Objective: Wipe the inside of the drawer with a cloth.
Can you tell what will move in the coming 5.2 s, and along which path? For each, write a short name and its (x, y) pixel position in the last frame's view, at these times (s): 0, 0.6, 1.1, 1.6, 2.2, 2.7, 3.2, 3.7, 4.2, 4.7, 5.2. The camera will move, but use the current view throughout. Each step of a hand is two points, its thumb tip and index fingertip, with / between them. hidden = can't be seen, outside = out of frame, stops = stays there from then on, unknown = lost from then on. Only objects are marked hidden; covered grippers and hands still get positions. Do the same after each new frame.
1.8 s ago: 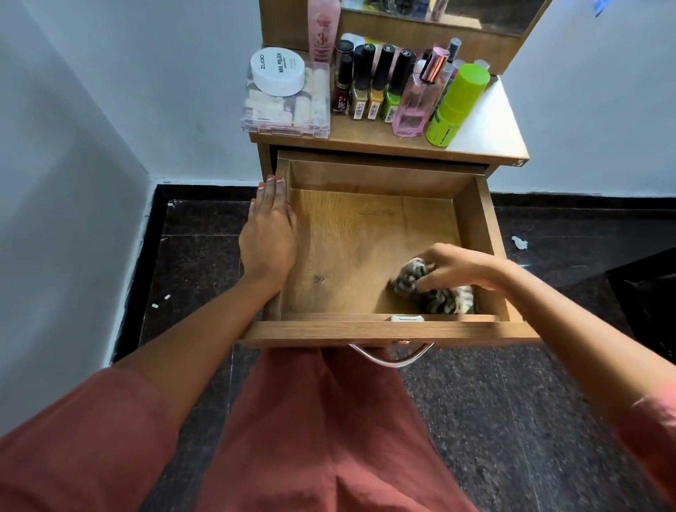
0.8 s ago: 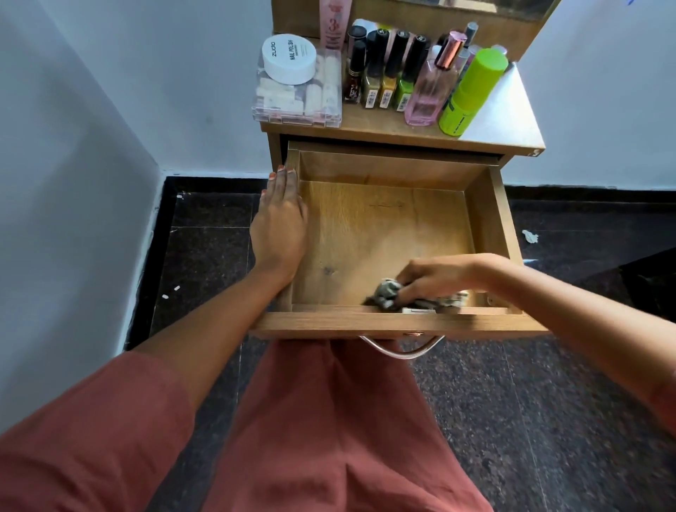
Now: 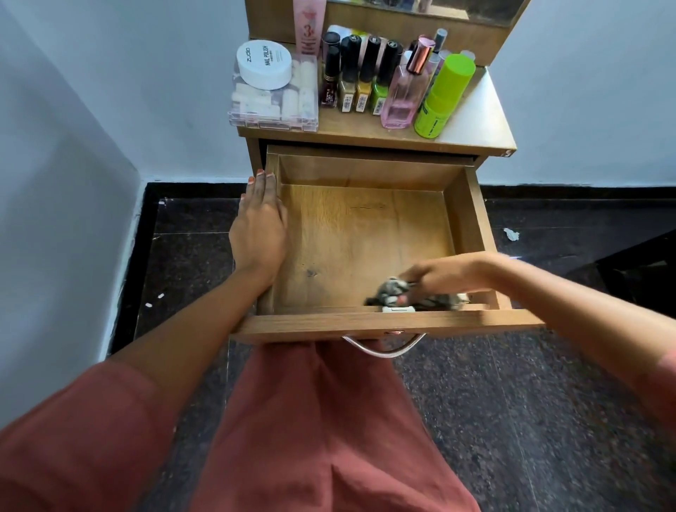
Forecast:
checkered cloth: (412, 296) (435, 296) (454, 262) (465, 217) (471, 247) (460, 173) (480, 237) (464, 174) (479, 233) (444, 191) (423, 181)
right hand: (399, 304)/(391, 301) (427, 298)/(413, 301) (451, 276)/(430, 284) (453, 267)/(454, 251) (466, 271)/(463, 270) (447, 205)/(443, 208) (459, 267)/(462, 266) (448, 207)/(452, 203) (450, 266)/(442, 259) (459, 183)/(464, 169) (414, 185)/(457, 174)

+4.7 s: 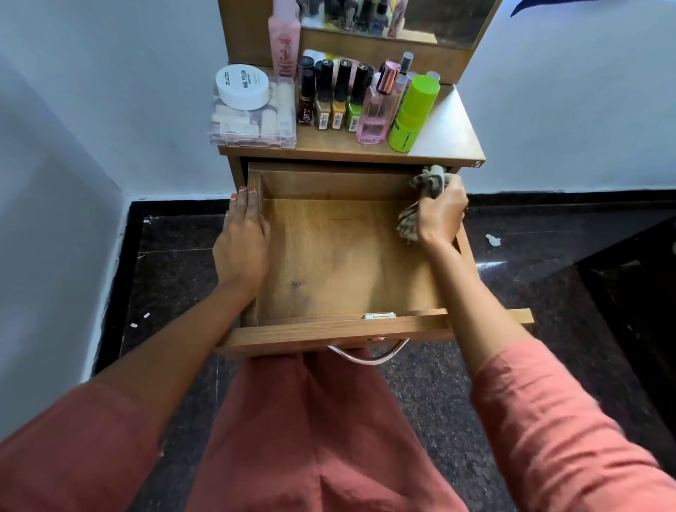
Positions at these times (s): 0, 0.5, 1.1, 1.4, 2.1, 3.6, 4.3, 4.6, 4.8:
checkered cloth: (420, 201) (400, 192) (308, 196) (402, 195) (371, 191) (368, 201) (316, 205) (353, 204) (363, 208)
right hand: (433, 193)/(438, 179) (393, 196)/(432, 184) (314, 198)/(322, 169) (409, 204)/(437, 186) (386, 195)/(412, 182) (354, 193)/(348, 186) (278, 206)/(276, 197) (326, 201)/(317, 193) (333, 196)/(328, 195)

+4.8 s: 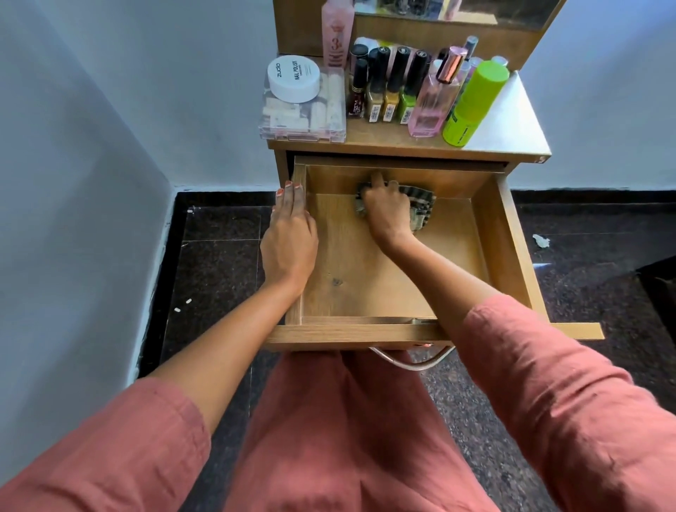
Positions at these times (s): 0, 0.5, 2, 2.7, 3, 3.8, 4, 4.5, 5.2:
checkered cloth: (410, 205) (323, 188) (321, 224) (321, 285) (322, 249) (319, 299) (321, 299) (355, 293) (355, 310)
right hand: (379, 192)/(372, 191) (326, 176)/(320, 166) (325, 226)/(315, 206) (329, 282)/(314, 273) (320, 239)/(311, 213) (338, 294)/(314, 301) (336, 298)/(320, 294) (348, 294)/(335, 295) (369, 308)/(333, 316)

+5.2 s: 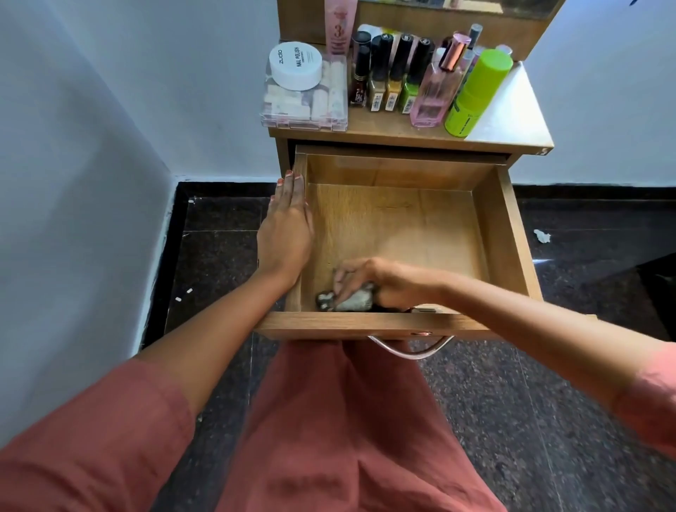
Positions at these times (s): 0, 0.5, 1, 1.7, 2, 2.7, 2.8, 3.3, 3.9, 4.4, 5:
checkered cloth: (354, 299) (397, 299) (336, 295) (483, 298) (451, 298) (485, 299) (482, 298) (545, 279) (506, 240) (507, 230) (497, 207)
right hand: (368, 296)/(332, 304) (401, 297)/(374, 307) (344, 295)/(318, 307) (507, 290)/(470, 307) (464, 295)/(438, 306) (491, 291)/(474, 300) (499, 284)/(471, 296) (546, 277)/(514, 260) (509, 253)/(502, 234) (510, 240)/(513, 228) (516, 219)/(514, 201)

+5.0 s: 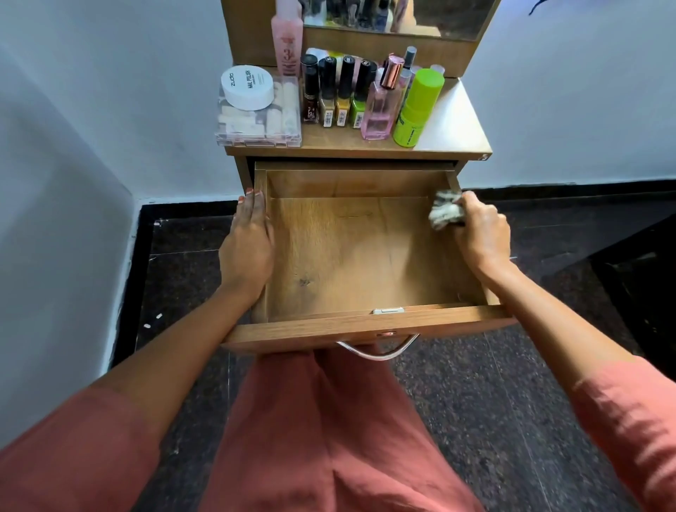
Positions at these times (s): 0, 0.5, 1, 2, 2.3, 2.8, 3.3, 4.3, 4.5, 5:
checkered cloth: (448, 210) (438, 185) (424, 181) (385, 177) (308, 175) (283, 181) (279, 183) (268, 297) (271, 305) (287, 308)
right hand: (466, 220)/(463, 203) (451, 202)/(451, 169) (419, 187)/(414, 168) (380, 188)/(374, 174) (308, 174)/(295, 154) (295, 193)/(265, 167) (299, 193)/(260, 170) (297, 279)/(251, 278) (300, 287)/(250, 294) (310, 298)/(270, 309)

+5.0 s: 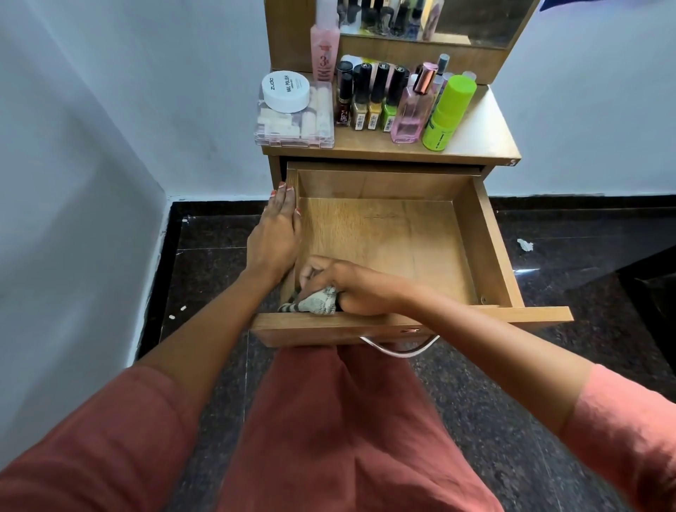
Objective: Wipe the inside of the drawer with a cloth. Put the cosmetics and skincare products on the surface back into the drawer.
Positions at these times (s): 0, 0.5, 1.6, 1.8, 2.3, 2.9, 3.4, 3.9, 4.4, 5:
checkered cloth: (315, 301) (322, 298) (367, 234) (373, 239) (368, 244) (407, 227) (488, 183) (495, 108) stops
left hand: (296, 208)/(290, 183) (295, 208)/(288, 183) (359, 198)/(369, 222) (365, 208)/(370, 222) (375, 213)/(371, 210) (398, 179)/(377, 182) (476, 201)/(483, 187) (503, 146)/(495, 128) (493, 144)/(473, 108) (446, 167)/(455, 139)
right hand: (337, 292)/(298, 300) (348, 291)/(303, 302) (374, 228)/(362, 222) (389, 227)/(379, 229) (372, 255)/(362, 204) (412, 223)/(409, 208) (491, 183)/(512, 155) (493, 125)/(493, 96) (478, 107)/(480, 94) (482, 135)/(476, 133)

